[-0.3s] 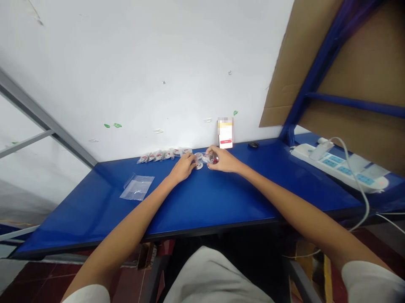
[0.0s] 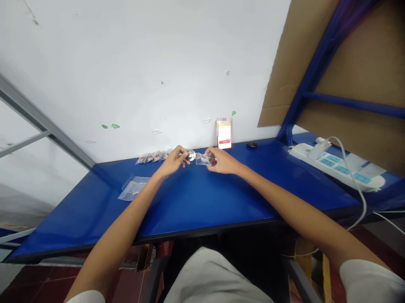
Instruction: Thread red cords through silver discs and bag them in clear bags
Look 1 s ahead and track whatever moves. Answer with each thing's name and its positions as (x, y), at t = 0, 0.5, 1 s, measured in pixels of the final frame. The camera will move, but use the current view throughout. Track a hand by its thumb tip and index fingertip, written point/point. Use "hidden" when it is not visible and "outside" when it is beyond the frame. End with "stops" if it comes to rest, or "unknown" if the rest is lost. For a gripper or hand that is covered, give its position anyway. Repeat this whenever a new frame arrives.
silver disc: (192, 157) (197, 161) (195, 166)
left hand: (189, 152)/(186, 155) (198, 159)/(194, 160) (197, 164)/(194, 163)

